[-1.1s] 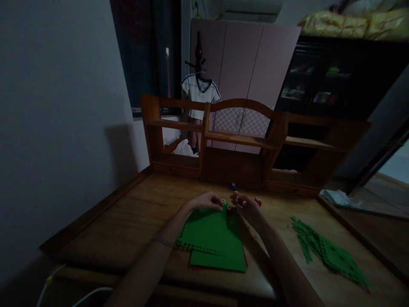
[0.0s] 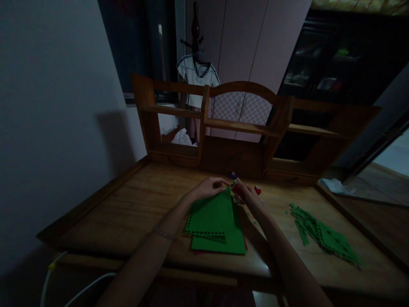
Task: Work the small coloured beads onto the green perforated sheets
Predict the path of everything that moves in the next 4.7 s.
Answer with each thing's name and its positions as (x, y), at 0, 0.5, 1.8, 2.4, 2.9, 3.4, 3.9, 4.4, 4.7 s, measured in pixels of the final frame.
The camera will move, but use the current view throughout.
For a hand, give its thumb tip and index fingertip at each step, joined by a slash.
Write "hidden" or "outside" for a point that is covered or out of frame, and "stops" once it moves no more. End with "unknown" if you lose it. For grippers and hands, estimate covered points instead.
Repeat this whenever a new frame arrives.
green perforated paper sheet: (208, 214) (208, 204) (211, 207) (212, 210) (212, 211) (212, 210) (213, 210) (212, 210) (208, 204)
left hand: (226, 189)/(230, 186) (220, 181)/(231, 173) (226, 180)/(229, 173) (229, 182)/(233, 177) stops
right hand: (240, 183)/(234, 191) (239, 182)/(233, 188) (241, 182)/(237, 192) (237, 184)/(233, 187) (238, 183)/(234, 189) (237, 183)/(233, 188) (236, 184)/(233, 189) (235, 185)/(233, 192) (233, 187)/(232, 194)

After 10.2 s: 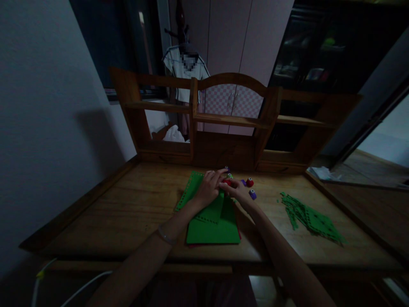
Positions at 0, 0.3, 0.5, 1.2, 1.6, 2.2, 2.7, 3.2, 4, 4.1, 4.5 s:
green perforated paper sheet: (204, 201) (204, 202) (204, 203) (207, 208) (206, 210) (203, 211) stops
left hand: (222, 181)/(229, 172) (222, 180)/(229, 172) (222, 180)/(229, 172) (221, 189)/(229, 173) (221, 191)/(229, 175) (220, 194)/(229, 182) (220, 196)/(230, 182) (221, 199)/(230, 184) (223, 198)/(231, 183) (224, 197)/(231, 181) (223, 200)/(230, 178)
right hand: (223, 185)/(222, 186) (225, 182)/(225, 186) (224, 183)/(224, 187) (225, 181)/(225, 186) (222, 186)/(225, 191) (222, 187)/(226, 195) (221, 188)/(228, 196) stops

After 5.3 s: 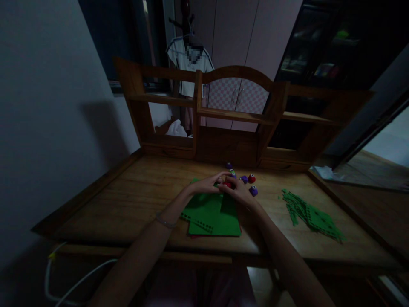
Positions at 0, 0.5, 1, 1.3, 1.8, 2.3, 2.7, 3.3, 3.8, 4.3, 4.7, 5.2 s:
small red craft punch: (228, 183) (226, 181) (238, 175) (240, 174) (238, 175) (236, 178) (235, 178) stops
left hand: (221, 193)/(232, 175) (220, 191)/(231, 173) (221, 194)/(231, 177) (224, 191)/(230, 178) (228, 173)/(227, 171) (231, 178)/(232, 175) (232, 179)/(233, 176) (231, 178)/(232, 176) (231, 180)/(231, 177) (227, 174)/(227, 174) (230, 178)/(229, 174) (230, 178)/(230, 175)
right hand: (222, 186)/(224, 187) (222, 183)/(223, 184) (237, 171)/(235, 176) (246, 166)/(238, 177) (242, 166)/(231, 178) (236, 169)/(232, 181) (236, 169)/(232, 181) (234, 171)/(231, 181) (235, 170)/(231, 181) (241, 166)/(231, 175) (238, 167)/(231, 177) (237, 168)/(230, 178)

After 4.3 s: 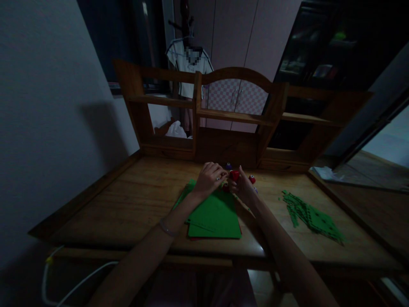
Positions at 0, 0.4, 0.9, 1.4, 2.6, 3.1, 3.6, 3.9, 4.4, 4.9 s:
left hand: (227, 176)/(227, 175) (230, 179)/(229, 176) (230, 179)/(230, 176) (229, 179)/(229, 177) (224, 174)/(223, 174) (221, 171)/(220, 169) (220, 170)/(219, 168) (217, 168)/(216, 167) (212, 166)/(212, 166) (212, 167)/(211, 169)

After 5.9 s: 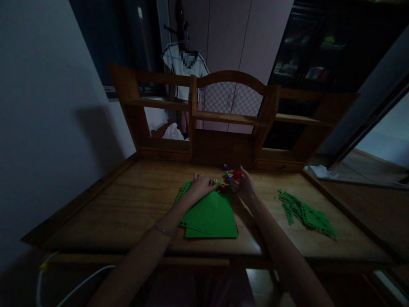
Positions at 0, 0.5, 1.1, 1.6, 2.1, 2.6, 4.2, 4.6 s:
green perforated paper sheet: (198, 206) (197, 202) (194, 200) (202, 185) (205, 196) (206, 199) stops
small red craft punch: (237, 174) (234, 171) (221, 186) (230, 177) (228, 179) (229, 180) hidden (224, 181)
left hand: (218, 186)/(212, 188) (216, 173)/(211, 180) (208, 168)/(204, 176) (207, 167)/(209, 164) (211, 165)/(210, 169) (218, 178)/(216, 179) stops
right hand: (242, 167)/(232, 173) (239, 167)/(234, 173) (223, 179)/(218, 184) (234, 170)/(228, 178) (230, 172)/(228, 180) (230, 173)/(224, 178) unknown

